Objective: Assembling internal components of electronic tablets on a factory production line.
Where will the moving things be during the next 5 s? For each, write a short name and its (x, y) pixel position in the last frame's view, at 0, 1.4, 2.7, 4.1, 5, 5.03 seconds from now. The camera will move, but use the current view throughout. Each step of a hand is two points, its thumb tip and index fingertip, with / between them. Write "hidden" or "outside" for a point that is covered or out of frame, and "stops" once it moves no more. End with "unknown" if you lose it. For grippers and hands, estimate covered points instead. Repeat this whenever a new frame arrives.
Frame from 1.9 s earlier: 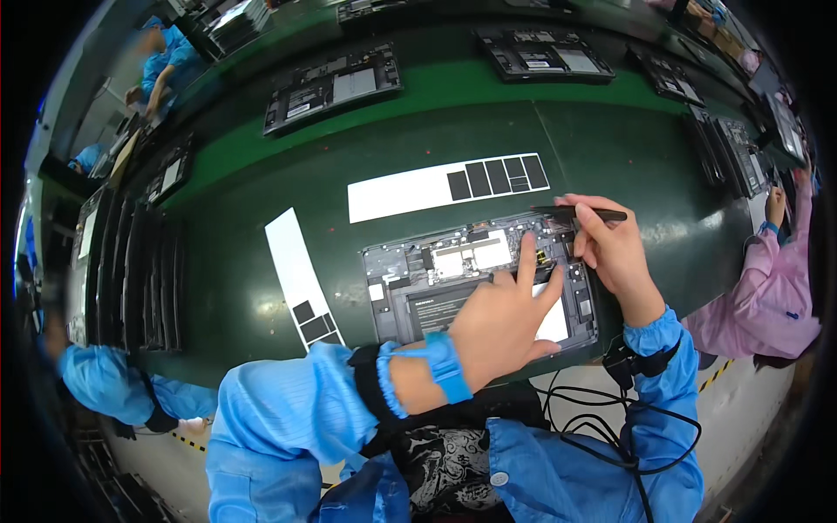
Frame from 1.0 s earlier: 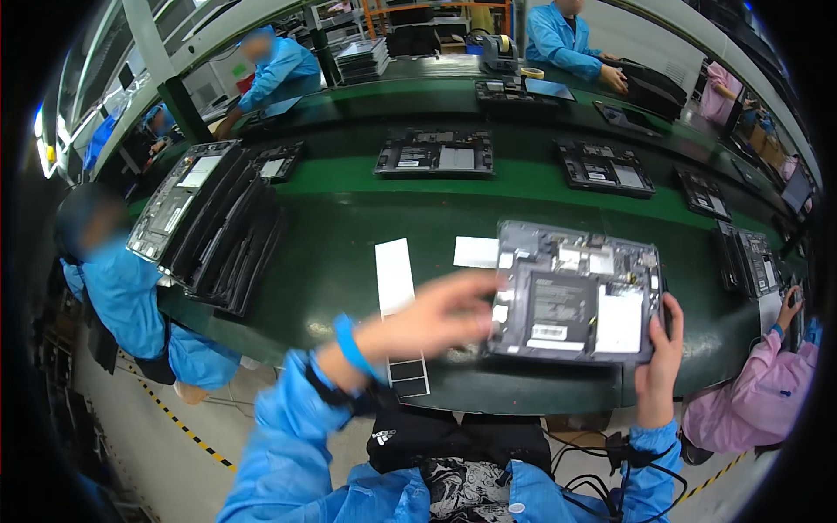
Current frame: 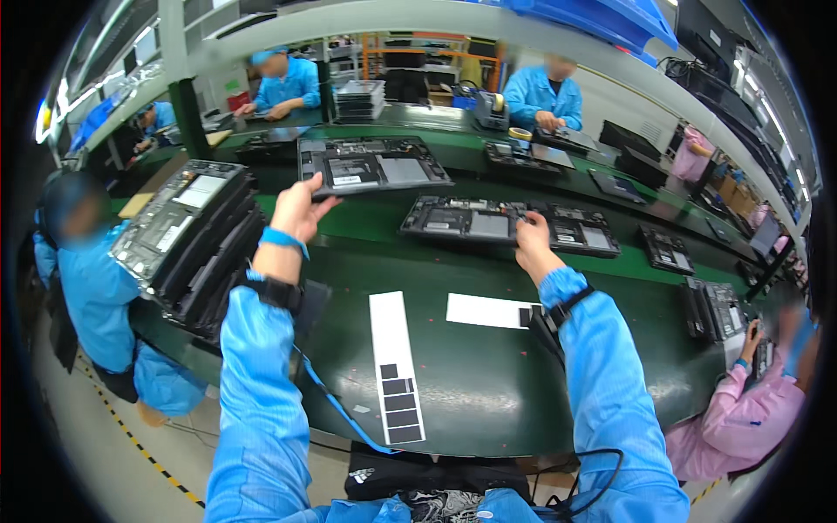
open tablet chassis: (467, 220) (337, 204) stops
open tablet chassis: (373, 165) (507, 393) stops
black tweezers: hidden (568, 293) (594, 311) (560, 346) (578, 331) (581, 332)
white strip of black stickers: (504, 312) (522, 314) (520, 310) stops
left hand: (317, 173)/(325, 175) (520, 342)/(511, 318) (521, 325)/(511, 310) (514, 350)/(496, 352) (506, 371)/(486, 364) (504, 380)/(485, 370)
right hand: (515, 218)/(523, 211) (560, 287)/(548, 295) (585, 303)/(578, 304) (549, 344)/(544, 343) (570, 324)/(562, 327) (577, 322)/(568, 325)

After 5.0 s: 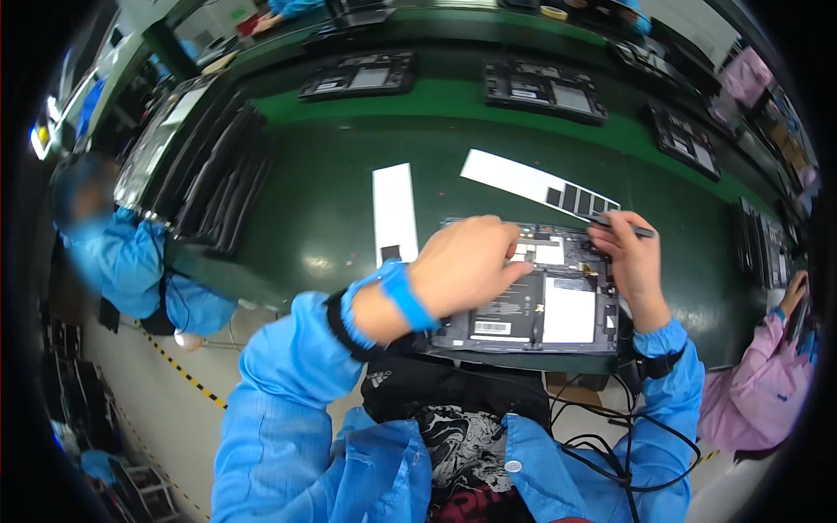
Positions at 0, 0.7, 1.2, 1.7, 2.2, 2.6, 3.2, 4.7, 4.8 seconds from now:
black tweezers: (620, 226) (440, 268) (442, 267) (435, 267) (545, 252) (551, 251) (551, 245) (546, 242) (554, 241)
left hand: (521, 271)/(500, 257) (406, 307)/(392, 272) (408, 308)/(392, 270) (409, 308)/(392, 270) (398, 281)/(393, 245) (466, 335)/(496, 300) (467, 339)/(498, 304) (492, 328)/(506, 266) (496, 322)/(505, 260)
right hand: (615, 213)/(605, 216) (425, 267)/(432, 262) (425, 264)/(433, 260) (421, 266)/(425, 262) (520, 242)/(515, 233) (544, 244)/(535, 240) (548, 236)/(541, 233) (542, 236)/(534, 229) (551, 233)/(541, 228)

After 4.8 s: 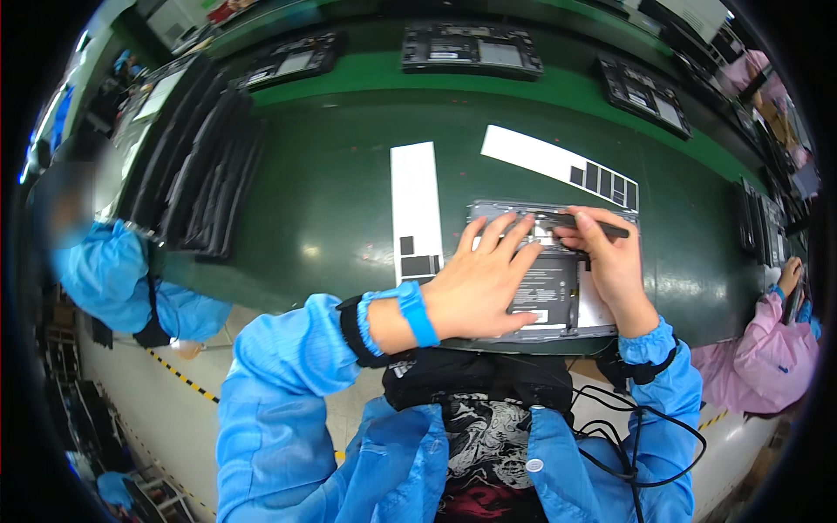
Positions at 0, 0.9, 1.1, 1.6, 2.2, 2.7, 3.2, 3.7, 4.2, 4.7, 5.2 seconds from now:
open tablet chassis: (551, 272) (551, 272) (551, 272) (551, 272) (551, 272) (551, 272) (551, 272) (557, 274) (614, 181) (599, 143) (505, 85)
open tablet chassis: (471, 50) (471, 50) (471, 50) (471, 50) (471, 50) (471, 50) (471, 50) (471, 50) (401, 44) (393, 24) (331, 33)
black tweezers: (585, 224) (456, 241) (458, 244) (653, 244) (641, 231) (637, 232) (645, 213) (640, 284) (693, 244) hidden hidden
left hand: (528, 309)/(536, 244) (430, 297)/(404, 246) (431, 298)/(406, 248) (419, 253)/(404, 210) (598, 326)/(613, 278) (592, 329)/(607, 291) (604, 320)/(607, 268) (498, 336)/(489, 291) (359, 53)/(342, 61) (330, 23)/(332, 29) (209, 117)/(237, 101)
right hand: (583, 216)/(569, 209) (439, 241)/(443, 239) (439, 243)/(442, 240) (648, 235)/(636, 225) (642, 226)/(631, 224) (636, 227)/(626, 225) (645, 211)/(633, 202) (631, 294)/(633, 269) (686, 236)/(688, 219) (674, 191)/(676, 179) (493, 72)/(497, 59)

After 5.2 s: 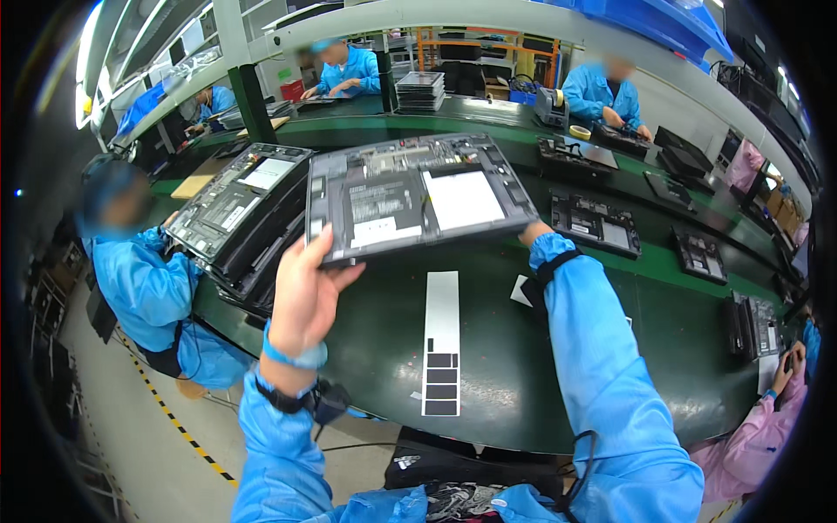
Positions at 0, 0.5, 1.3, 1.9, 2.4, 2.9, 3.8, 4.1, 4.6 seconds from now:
open tablet chassis: (529, 244) (455, 202) stops
open tablet chassis: (418, 196) (541, 375) (546, 384) stops
black tweezers: hidden hidden (614, 307) (610, 309) (626, 303) (608, 344) (602, 346) stops
left hand: (325, 227)/(342, 221) (490, 403)/(487, 383) (577, 347)/(573, 316) (582, 351)/(575, 319) (586, 344)/(575, 320) (549, 335)/(536, 342) (556, 342)/(540, 344) stops
right hand: (517, 223)/(521, 210) (604, 394)/(614, 366) (608, 300)/(601, 306) (604, 303)/(599, 304) (624, 295)/(617, 294) (602, 336)/(592, 338) (597, 339)/(589, 339) stops

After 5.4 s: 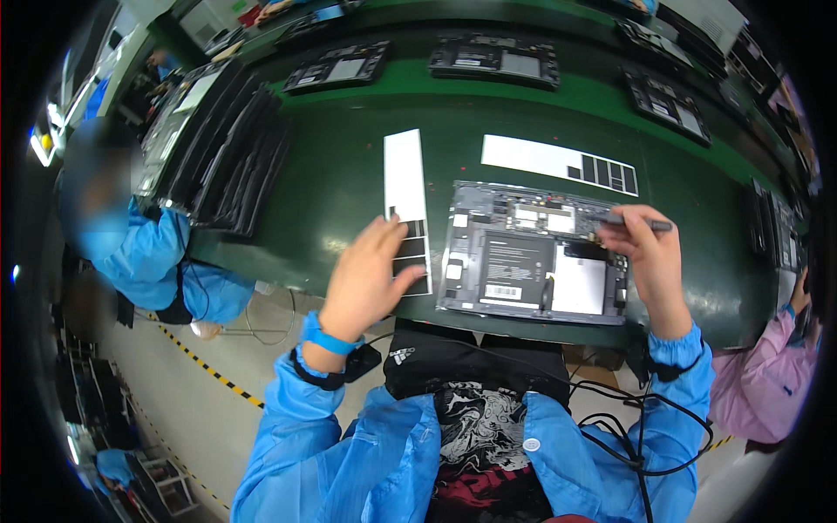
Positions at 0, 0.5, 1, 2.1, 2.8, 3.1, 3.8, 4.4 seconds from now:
black tweezers: (630, 222) (434, 206) (430, 210) (562, 208) (566, 201) (567, 212) (456, 236) (454, 236)
left hand: (425, 268)/(413, 233) (419, 267)/(389, 213) (425, 271)/(392, 211) (487, 306)/(512, 270) (506, 299)/(519, 242) (478, 297)/(482, 237) unknown
right hand: (625, 212)/(611, 210) (423, 207)/(427, 210) (420, 210)/(422, 209) (557, 203)/(551, 200) (559, 197)/(551, 191) (558, 206)/(549, 202) (439, 235)/(447, 230) (435, 237)/(439, 231)

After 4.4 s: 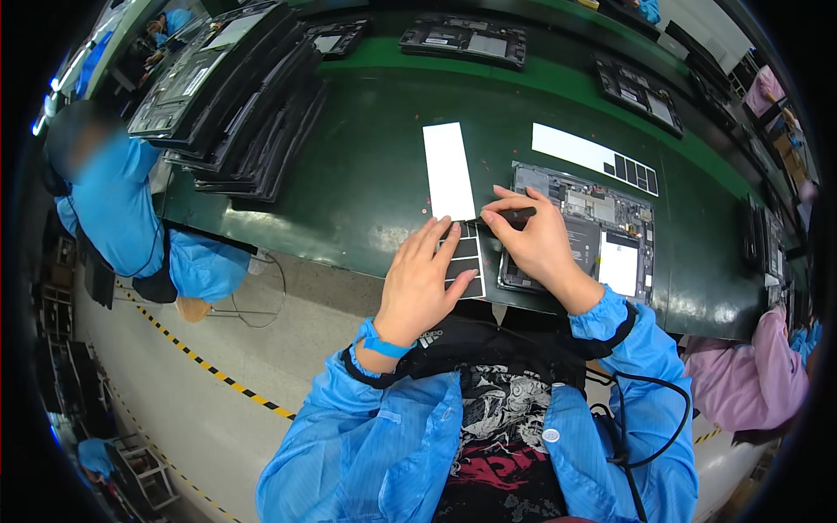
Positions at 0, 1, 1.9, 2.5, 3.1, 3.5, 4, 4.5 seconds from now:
open tablet chassis: (578, 238) (578, 238) (578, 238) (578, 238) (588, 241) (672, 195) (637, 147) (577, 97)
open tablet chassis: (463, 41) (463, 41) (463, 41) (463, 41) (463, 41) (416, 32) (395, 21) outside
black tweezers: (507, 216) (668, 213) (656, 221) (667, 210) (647, 271) hidden hidden hidden
left hand: (468, 272)/(457, 227) (611, 275)/(621, 230) (607, 297)/(627, 260) (618, 293)/(634, 236) (533, 286)/(527, 246) (444, 37)/(427, 52) (404, 16)/(405, 22) outside
right hand: (490, 215)/(490, 210) (671, 205)/(660, 199) (651, 213)/(641, 213) (665, 201)/(652, 196) (644, 271)/(649, 249) (726, 256)/(727, 239) (707, 197)/(710, 184) (535, 31)/(524, 28)

